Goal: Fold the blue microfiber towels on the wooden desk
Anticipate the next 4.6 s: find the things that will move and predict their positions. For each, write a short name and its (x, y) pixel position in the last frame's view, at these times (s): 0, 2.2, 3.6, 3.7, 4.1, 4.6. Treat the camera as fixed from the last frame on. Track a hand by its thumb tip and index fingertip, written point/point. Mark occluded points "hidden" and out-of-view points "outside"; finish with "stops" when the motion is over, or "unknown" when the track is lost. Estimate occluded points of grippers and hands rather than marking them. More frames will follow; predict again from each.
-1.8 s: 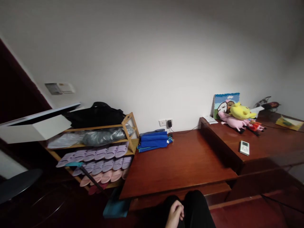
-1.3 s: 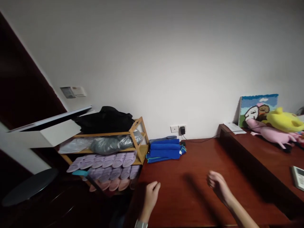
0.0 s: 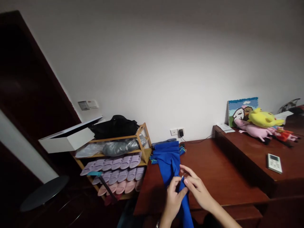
blue microfiber towel: (175, 176) (201, 220) (192, 184) (192, 184) (191, 181) (189, 175)
left hand: (186, 185)/(183, 181) (137, 183)/(137, 184) (145, 210)/(148, 207) (145, 204)/(148, 202) (155, 174)/(158, 172) (158, 164)/(157, 161)

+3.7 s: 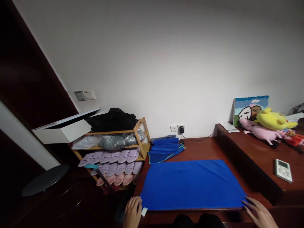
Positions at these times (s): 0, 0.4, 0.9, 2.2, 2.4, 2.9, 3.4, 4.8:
blue microfiber towel: (190, 185) (190, 183) (188, 177) (191, 182) stops
left hand: (140, 202)/(143, 200) (152, 171)/(155, 169) (156, 160)/(155, 157) (154, 169)/(154, 164) stops
right hand: (246, 207)/(241, 201) (214, 178)/(212, 176) (198, 168)/(196, 164) (166, 171)/(165, 166) (186, 167)/(185, 162) (218, 167)/(219, 161) (223, 167)/(224, 162) (219, 166)/(222, 160)

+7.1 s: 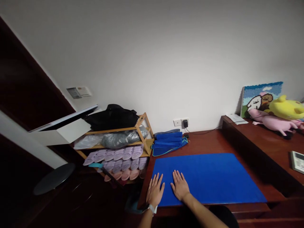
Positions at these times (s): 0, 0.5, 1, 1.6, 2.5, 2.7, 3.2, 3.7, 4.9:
left hand: (163, 183)/(162, 174) (163, 182)/(162, 173) (161, 180)/(161, 173) (163, 162)/(162, 157) (163, 162)/(161, 157) (162, 162)/(161, 157) (161, 162)/(160, 156) (161, 162)/(160, 156) (191, 173)/(192, 167)
right hand: (170, 183)/(172, 172) (231, 184)/(230, 174) (248, 185)/(244, 174) (180, 165)/(180, 158) (228, 159)/(229, 153) (227, 159)/(228, 153) (219, 156)/(220, 151) (173, 164)/(174, 157) (241, 165)/(239, 159)

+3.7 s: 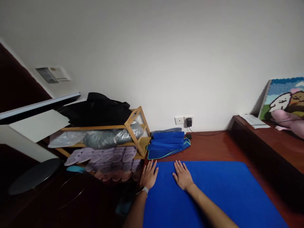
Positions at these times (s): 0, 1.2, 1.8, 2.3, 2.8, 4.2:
blue microfiber towel: (207, 193) (207, 193) (207, 193) (197, 188) (206, 195) (171, 196)
left hand: (157, 168)/(156, 160) (196, 188)/(195, 179) outside/(288, 227) unknown
right hand: (172, 173)/(173, 163) (259, 180)/(253, 171) (261, 179)/(253, 172) (243, 161)/(242, 161) (235, 154)/(236, 156) unknown

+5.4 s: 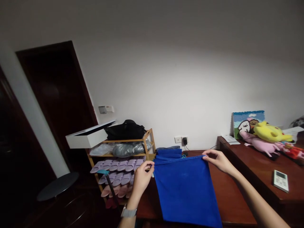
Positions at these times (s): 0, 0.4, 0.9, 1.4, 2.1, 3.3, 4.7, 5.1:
blue microfiber towel: (186, 190) (192, 190) (205, 191) (206, 183) (189, 189) (188, 193) stops
left hand: (153, 165)/(154, 165) (160, 167)/(164, 170) (175, 175)/(177, 177) (184, 190)/(185, 191) (169, 206)/(171, 206) (166, 210)/(168, 206) (173, 208)/(172, 196) (172, 205)/(171, 194)
right hand: (203, 157)/(202, 156) (217, 164)/(212, 167) (228, 164)/(222, 161) (195, 155)/(190, 150) (213, 209)/(211, 199) (209, 208)/(210, 198) (208, 196)/(208, 188) (207, 197)/(208, 189)

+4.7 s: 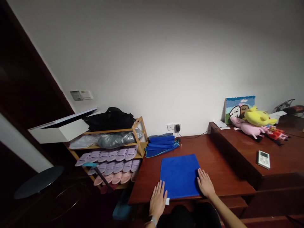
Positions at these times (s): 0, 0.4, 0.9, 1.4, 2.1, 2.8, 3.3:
left hand: (166, 191)/(164, 181) (165, 189)/(164, 179) (195, 175)/(194, 167) (165, 175)/(162, 169) (165, 176)/(162, 169) (178, 164)/(176, 158) (166, 164)/(164, 159)
right hand: (199, 178)/(198, 170) (197, 178)/(198, 171) (198, 179)/(198, 171) (197, 179)/(198, 171) (192, 164)/(195, 159) (193, 165)/(194, 159) (192, 160)/(193, 155)

